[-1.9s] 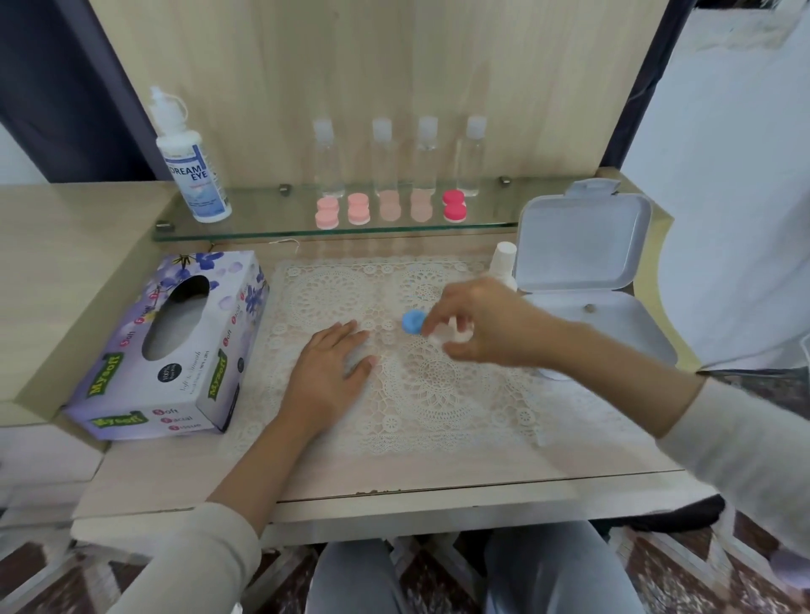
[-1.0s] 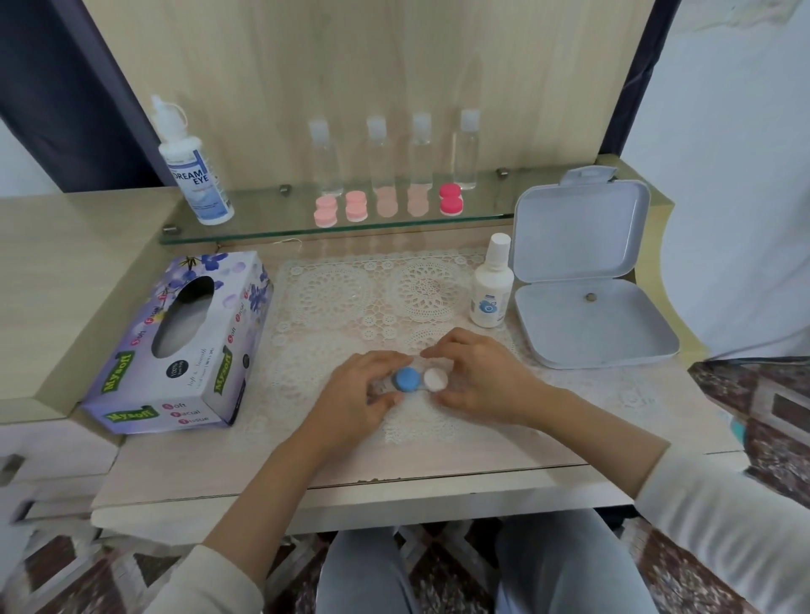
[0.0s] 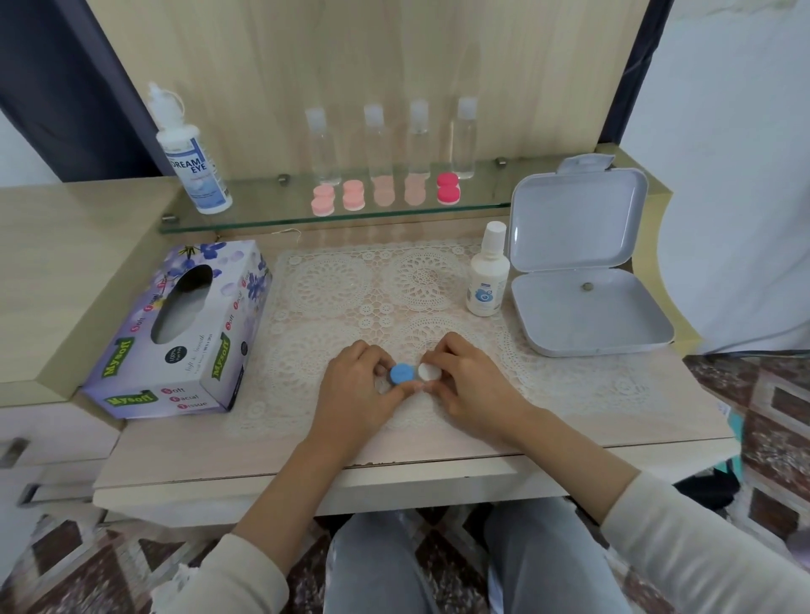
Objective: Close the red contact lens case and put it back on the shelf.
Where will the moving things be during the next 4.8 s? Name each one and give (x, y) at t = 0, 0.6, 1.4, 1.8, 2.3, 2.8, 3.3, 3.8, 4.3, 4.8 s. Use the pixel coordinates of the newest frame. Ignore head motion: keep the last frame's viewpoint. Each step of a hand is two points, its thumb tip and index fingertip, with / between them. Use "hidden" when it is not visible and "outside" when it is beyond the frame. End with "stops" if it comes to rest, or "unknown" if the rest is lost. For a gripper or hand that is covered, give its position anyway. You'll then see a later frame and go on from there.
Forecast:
blue lens case cap: (401, 373) (401, 378) (377, 382) stops
white lens case cap: (429, 371) (428, 373) (429, 371) (426, 371) (428, 373) (428, 372) (429, 372) (429, 373) (430, 373) (459, 370)
left hand: (431, 380)/(397, 367) (399, 386)/(416, 358) (413, 395)/(402, 358) (412, 387)/(407, 366) stops
right hand: (420, 378)/(419, 367) (423, 378)/(414, 361) (424, 376)/(415, 360) (411, 379)/(431, 368) (436, 377)/(421, 372) (415, 380)/(422, 363) (433, 371)/(407, 364) (442, 371)/(406, 369) (433, 386)/(411, 372) (455, 372)/(446, 358)

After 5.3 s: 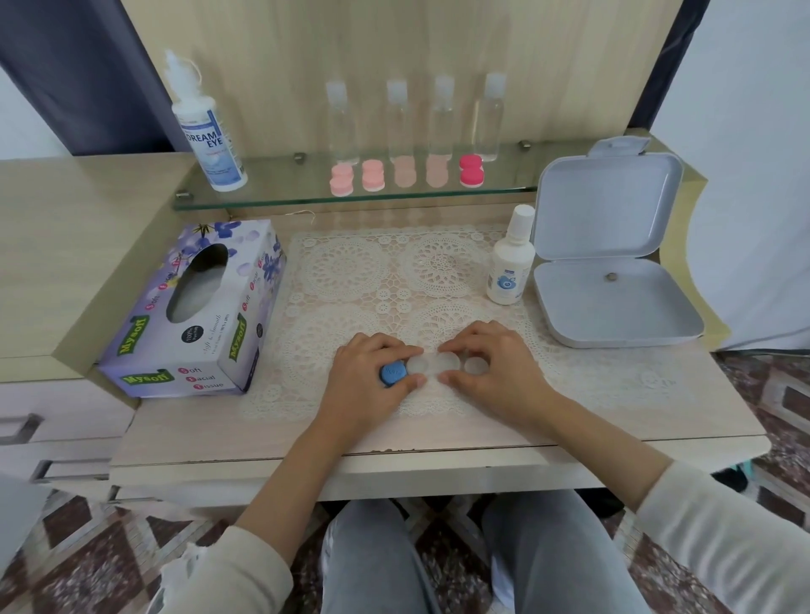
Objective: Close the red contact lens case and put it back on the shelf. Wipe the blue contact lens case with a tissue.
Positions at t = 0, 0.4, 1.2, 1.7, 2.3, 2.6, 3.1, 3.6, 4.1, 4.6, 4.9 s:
clear contact lens case base: (432, 363) (482, 349) (625, 285) (634, 286) (638, 286) (640, 287) (639, 285) (623, 289) (439, 355) (435, 361) (435, 361)
left hand: (430, 373)/(425, 349) (439, 371)/(428, 341) (495, 374)/(484, 337) (494, 374)/(485, 334) (497, 375)/(486, 333) (495, 376)/(487, 333) (486, 377)/(477, 357) (474, 349)/(461, 336) (358, 344)/(355, 327) (348, 347)/(347, 320) (255, 274)/(264, 270)
right hand: (437, 370)/(435, 347) (468, 358)/(469, 335) (629, 294)/(635, 272) (644, 295)/(620, 278) (648, 288)/(619, 276) (653, 287)/(621, 277) (658, 295)/(627, 277) (607, 296)/(614, 271) (438, 353)/(443, 337) (449, 335)/(450, 324) (445, 328)/(442, 318)

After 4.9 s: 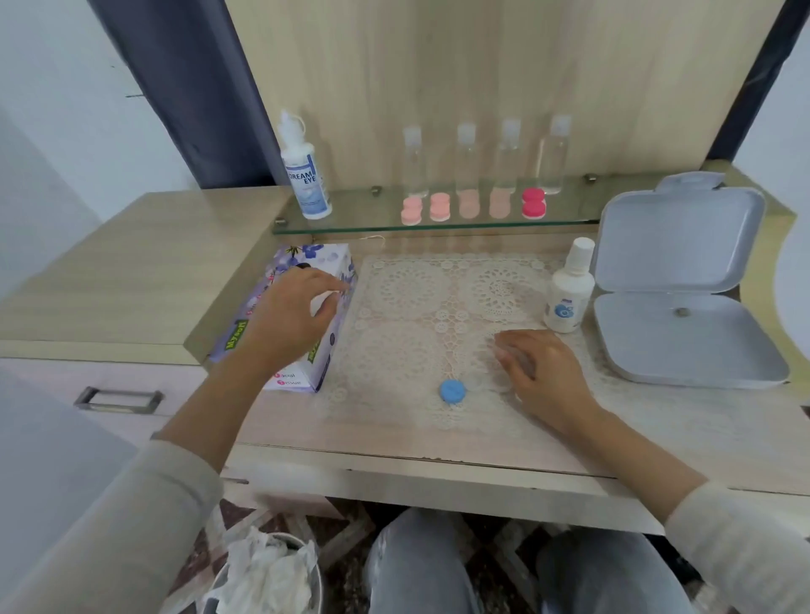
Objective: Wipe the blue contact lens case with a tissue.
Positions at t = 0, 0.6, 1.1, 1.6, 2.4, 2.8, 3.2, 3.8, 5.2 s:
white tissue: hidden hidden hidden hidden (287, 287) (291, 294) (296, 249) (413, 344) (429, 376)
left hand: (334, 290)/(340, 287) (285, 292)/(300, 296) (285, 296)/(294, 294) (286, 298)/(288, 310) (273, 263)/(275, 267) (312, 267)/(304, 264) (292, 226)/(289, 212) (419, 321)/(430, 307) (443, 353)/(447, 357)
right hand: (498, 350)/(496, 341) (484, 346)/(485, 344) (486, 348)/(486, 350) (484, 349)/(485, 350) (484, 351)/(486, 351) (485, 349)/(485, 352) (486, 352)/(487, 352) (448, 323)/(446, 286) (508, 356)/(507, 340)

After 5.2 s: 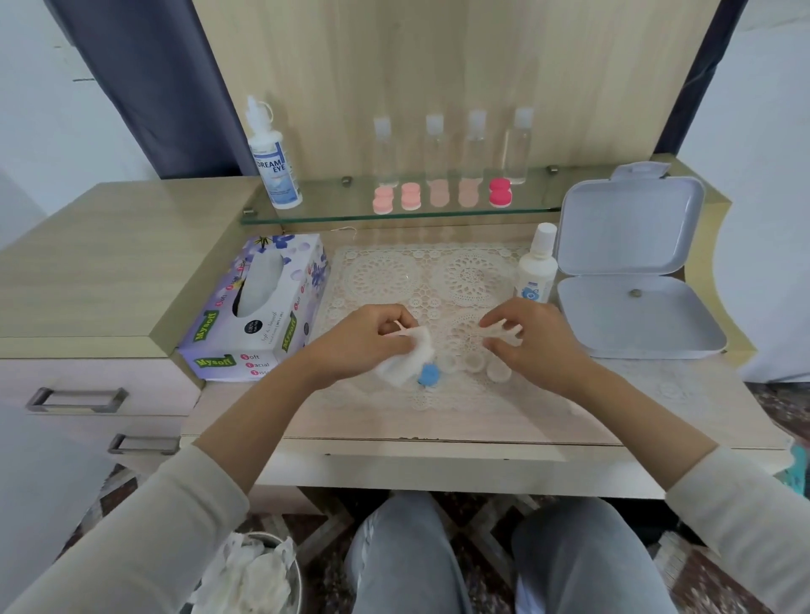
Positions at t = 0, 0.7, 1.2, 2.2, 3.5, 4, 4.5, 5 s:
white tissue: (405, 358) (441, 372) (440, 372) (443, 367) (446, 366) (447, 366) (419, 346) (436, 346)
left hand: (418, 336)/(422, 339) (449, 356)/(449, 344) (459, 378)/(457, 364) (448, 364)/(455, 358) (451, 363)/(452, 353) (449, 364)/(447, 359) (430, 337)/(430, 324) (438, 335)/(440, 325)
right hand: (480, 337)/(479, 323) (473, 364)/(468, 345) (475, 375)/(472, 356) (476, 374)/(475, 353) (475, 371)/(476, 351) (473, 371)/(474, 353) (470, 371)/(473, 355) (477, 353)/(476, 343)

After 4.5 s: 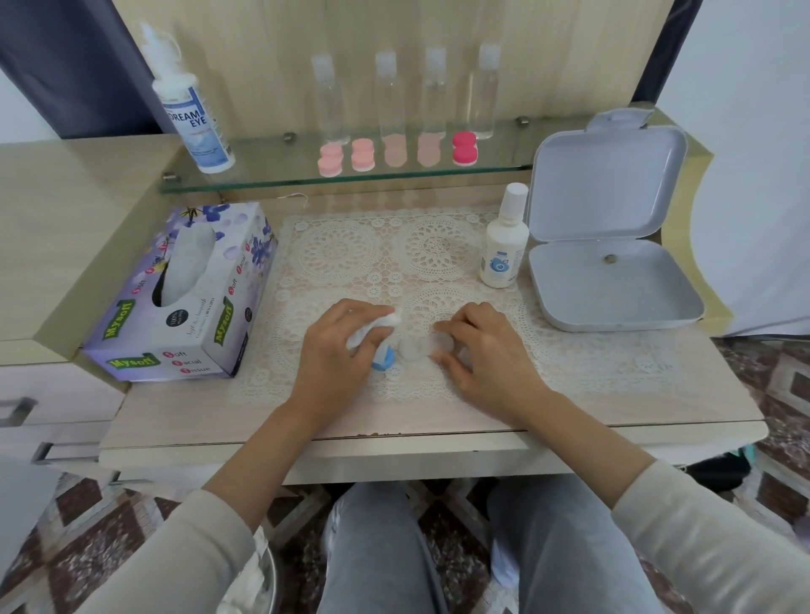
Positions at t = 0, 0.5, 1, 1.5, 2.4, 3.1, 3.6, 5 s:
clear contact lens case base: (425, 344) (422, 353) (422, 353) (425, 351) (413, 358) (412, 358) (413, 358) (410, 344)
white tissue: (376, 330) (392, 332) (454, 373) (518, 311) (432, 356) (432, 355) (431, 355) (456, 343)
left hand: (388, 319)/(389, 304) (395, 319)/(396, 308) (420, 344)/(415, 333) (429, 360)/(424, 331) (424, 362)/(411, 344) (422, 360)/(407, 343) (422, 358)/(407, 341) (413, 340)/(396, 328)
right hand: (436, 354)/(439, 335) (439, 338)/(439, 326) (453, 359)/(458, 372) (497, 311)/(506, 301) (435, 358)/(434, 353) (441, 357)/(437, 356) (442, 353)/(438, 355) (460, 342)/(453, 329)

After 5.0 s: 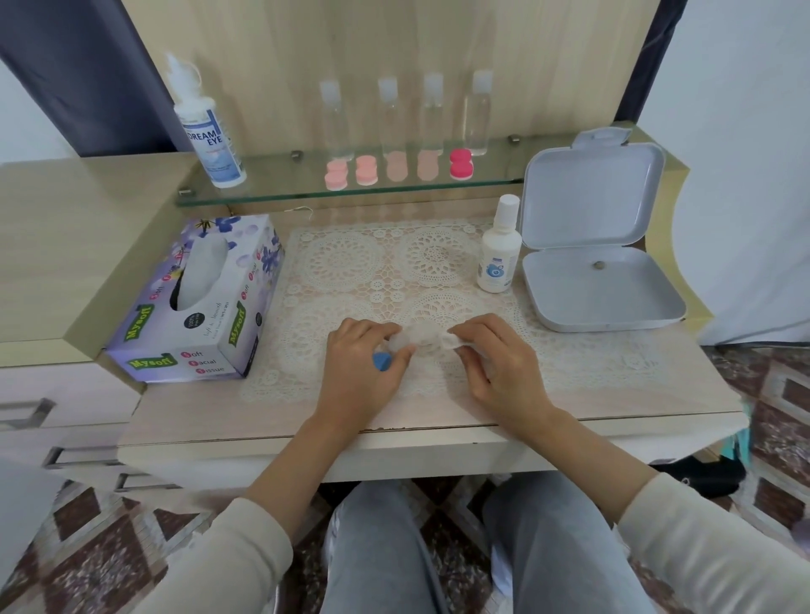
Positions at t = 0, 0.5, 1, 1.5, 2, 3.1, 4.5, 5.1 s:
clear contact lens case base: (413, 343) (426, 333) (435, 341) (452, 332) (434, 348) (427, 344) (418, 342) (419, 340)
white tissue: (456, 342) (437, 345) (425, 362) (401, 388) (419, 392) (413, 395) (457, 358) (456, 359)
left hand: (415, 340)/(399, 330) (430, 320)/(429, 326) (438, 350)/(421, 337) (406, 357)/(401, 350) (428, 354)/(429, 338) (410, 351)/(420, 337) (423, 340)/(427, 320) (422, 337)/(430, 321)
right hand: (459, 341)/(453, 329) (430, 343)/(425, 339) (428, 345)/(428, 334) (454, 336)/(451, 311) (437, 348)/(435, 345) (431, 344)/(429, 340) (432, 342)/(441, 324) (431, 343)/(446, 332)

